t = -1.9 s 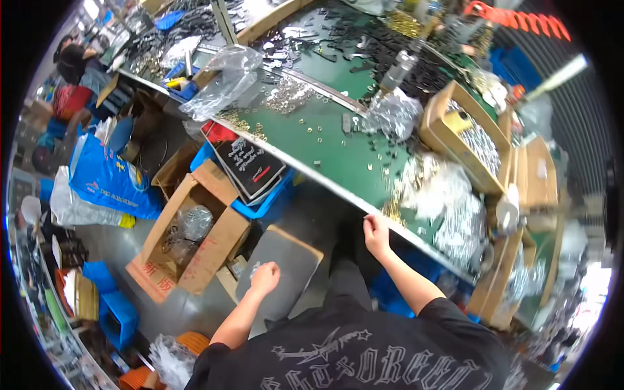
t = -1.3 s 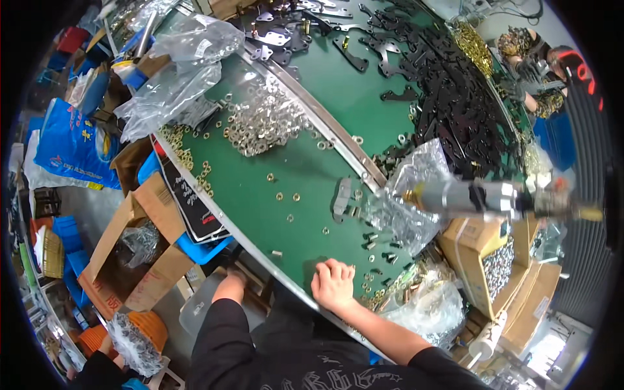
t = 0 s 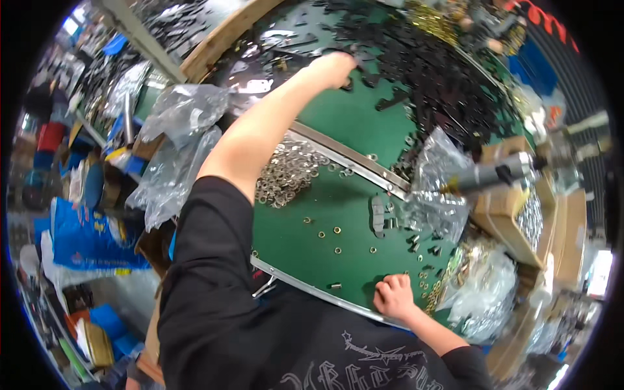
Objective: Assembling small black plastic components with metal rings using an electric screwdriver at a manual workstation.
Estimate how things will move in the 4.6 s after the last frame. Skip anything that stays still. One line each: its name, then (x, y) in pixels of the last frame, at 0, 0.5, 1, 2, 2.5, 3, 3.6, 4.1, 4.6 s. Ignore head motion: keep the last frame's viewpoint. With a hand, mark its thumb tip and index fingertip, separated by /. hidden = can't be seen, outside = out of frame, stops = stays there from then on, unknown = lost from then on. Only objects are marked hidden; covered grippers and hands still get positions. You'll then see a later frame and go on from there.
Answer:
black bracket with brass stud: (345, 82) (317, 84) (348, 233) (395, 259) (379, 271) stops
brass pin: hidden hidden hidden hidden hidden (453, 298) (424, 298) (412, 299) (405, 310)
left hand: (343, 81)/(342, 72) (361, 96)/(360, 91) (343, 279)/(355, 277) (391, 284)/(395, 284) (416, 264)/(423, 257) (343, 202)/(341, 198) (404, 240)/(401, 235) (403, 307)/(408, 294) (392, 313)/(402, 303)
right hand: (379, 293)/(379, 288) (383, 283)/(386, 283) (408, 294)/(410, 294) (458, 275)/(460, 269) (452, 278)/(460, 266) (456, 298)/(457, 296) (429, 299)/(434, 295) (414, 308)/(422, 303) (412, 318)/(413, 308)

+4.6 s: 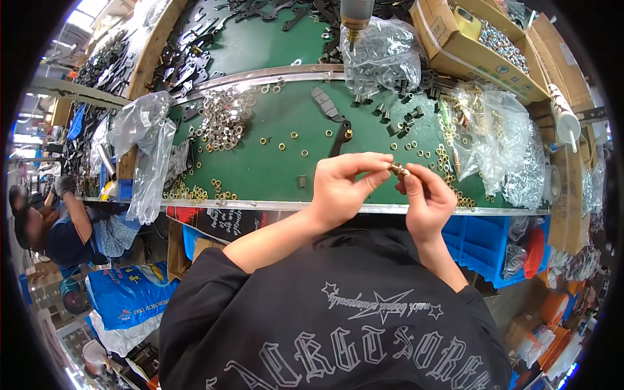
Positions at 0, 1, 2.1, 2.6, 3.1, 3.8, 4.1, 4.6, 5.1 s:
black bracket with brass stud: (340, 138) (340, 138) (370, 138) (390, 184) (371, 181) (343, 188) (332, 177) (335, 172) (345, 170)
brass pin: (399, 171) (402, 185) (408, 169) (404, 182) (389, 172) (359, 185) (347, 170) (349, 157) (357, 159)
small black socket sleeve: hidden hidden hidden hidden hidden (373, 131) (373, 131) (373, 131) (360, 133)
left hand: (384, 180)/(385, 160) (389, 191)/(393, 178) (374, 144)/(372, 133) (397, 169)/(400, 178) (372, 160)/(379, 171) (345, 169)/(353, 181) (336, 159)/(341, 169) (341, 150)/(339, 159) (349, 152)/(346, 161)
right hand: (412, 175)/(408, 165) (405, 191)/(396, 176) (412, 173)/(407, 165) (420, 180)/(405, 174) (397, 174)/(390, 178) (365, 188)/(364, 180) (351, 175)/(346, 163) (363, 153)/(362, 146) (373, 142)/(372, 134)

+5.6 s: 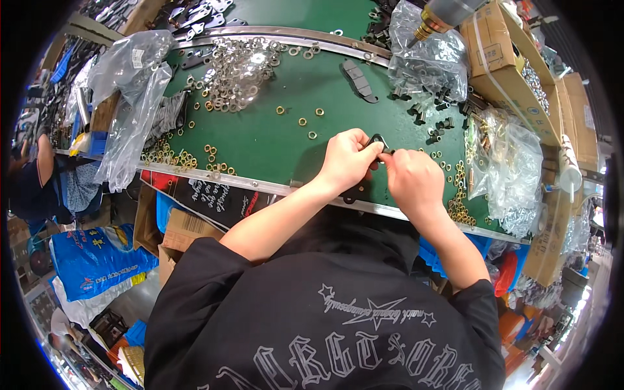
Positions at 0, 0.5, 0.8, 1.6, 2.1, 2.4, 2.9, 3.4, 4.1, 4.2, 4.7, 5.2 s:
silver pneumatic screwdriver: (450, 10) outside (489, 64) (470, 135) (458, 127) (522, 68) (510, 146) (500, 179) stops
bunch of black brackets: hidden hidden hidden hidden hidden hidden hidden (194, 0) outside outside outside outside
left hand: (381, 144)/(372, 153) (381, 145)/(373, 154) (382, 148)/(373, 155) (381, 147)/(373, 156) (384, 144)/(375, 153) (368, 144)/(361, 149) (53, 93)/(56, 95) (348, 8)/outside outside outside outside (319, 7)/outside
right hand: (391, 157)/(400, 161) outside (455, 89)/(461, 25) (422, 148)/(484, 93) (408, 152)/(455, 88) (471, 94)/(513, 53) (445, 152)/(458, 131) (474, 140)/(478, 131) (448, 175)/(454, 168) (446, 173)/(451, 166) (450, 168)/(449, 159) (447, 163)/(447, 155)

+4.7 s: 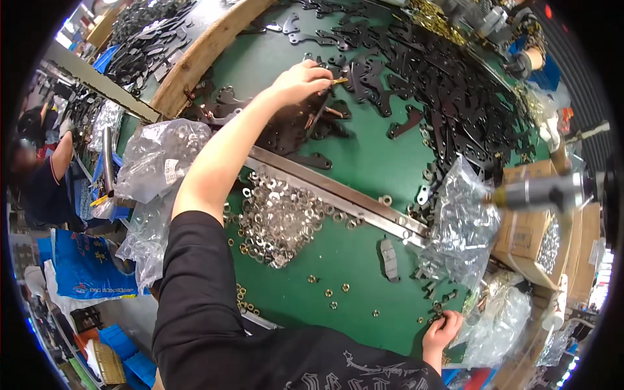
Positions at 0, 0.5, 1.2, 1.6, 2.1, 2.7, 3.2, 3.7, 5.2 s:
bunch of black brackets: (312, 107) (378, 130) stops
black bracket with brass stud: hidden (373, 164) (371, 288) (392, 302) (384, 302) (384, 302) (384, 302) (384, 302) (379, 334)
brass pin: hidden hidden hidden hidden (459, 324) (420, 358) (404, 374) (392, 356) (390, 360)
left hand: (326, 85)/(329, 80) (380, 164)/(382, 145) (374, 310)/(370, 303) (384, 316)/(389, 312) (281, 252)/(275, 243) (306, 268)/(310, 268) (390, 373)/(389, 363) (391, 362)/(402, 352) (392, 326)/(389, 332)
right hand: (443, 321)/(445, 314) (442, 316)/(444, 310) (481, 311)/(483, 304) (482, 287)/(487, 283) (453, 326)/(461, 318) (413, 358)/(423, 354) (393, 374)/(405, 374) (400, 357)/(398, 346) (387, 358)/(395, 359)

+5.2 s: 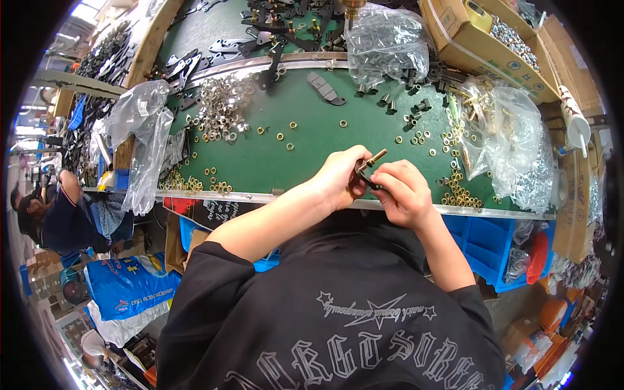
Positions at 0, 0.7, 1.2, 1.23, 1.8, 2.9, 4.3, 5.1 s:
silver pneumatic screwdriver: (353, 5) (353, 5) (353, 5) (353, 5) (353, 5) (353, 5) (353, 5) (417, 101)
black bracket with brass stud: (363, 175) (366, 180) (364, 184) (363, 184) (357, 189) (342, 166) (349, 169) (348, 176)
brass pin: (376, 186) (378, 173) (378, 177) (379, 177) (377, 179) (354, 150) (357, 148) hidden
left hand: (364, 151)/(365, 160) (365, 152)/(371, 170) (362, 150)/(370, 175) (361, 150)/(369, 175) (356, 152)/(363, 178) (351, 136)/(340, 150) (357, 136)/(346, 149) (357, 134)/(346, 147)
right hand: (376, 190)/(376, 177) (388, 179)/(379, 158) (396, 178)/(384, 175) (396, 178)/(382, 177) (390, 180)/(386, 176) (412, 129)/(412, 117) (364, 15)/outside (363, 129)/(404, 56)

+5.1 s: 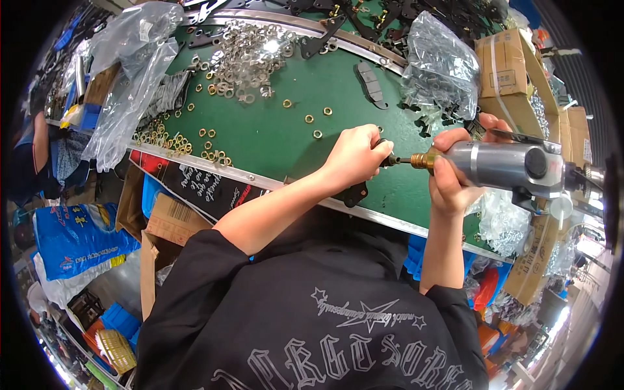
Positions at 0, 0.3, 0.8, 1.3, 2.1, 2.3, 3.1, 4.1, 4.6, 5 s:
silver pneumatic screwdriver: (497, 166) (498, 158) (492, 154) (488, 114) (523, 60) stops
black bracket with brass stud: (363, 180) (364, 181) (365, 183) (367, 176) (87, 97) hidden hidden hidden hidden hidden
black bracket with brass stud: hidden hidden hidden hidden hidden hidden hidden (368, 196) (400, 169) (383, 177)
brass pin: hidden hidden hidden hidden hidden hidden hidden hidden (476, 179) (457, 208)
left hand: (391, 145)/(375, 153) (391, 145)/(374, 152) (391, 146)/(375, 153) (389, 140)/(376, 148) (69, 94)/(75, 85) unknown
right hand: (439, 163)/(501, 119) (434, 152)/(500, 113) (424, 148)/(489, 110) (429, 125)/(481, 86) (467, 173)/(491, 157) (438, 181)/(463, 164) (446, 207)/(455, 200) (484, 167)/(483, 157) (479, 181)/(480, 173) (455, 210)/(454, 199)

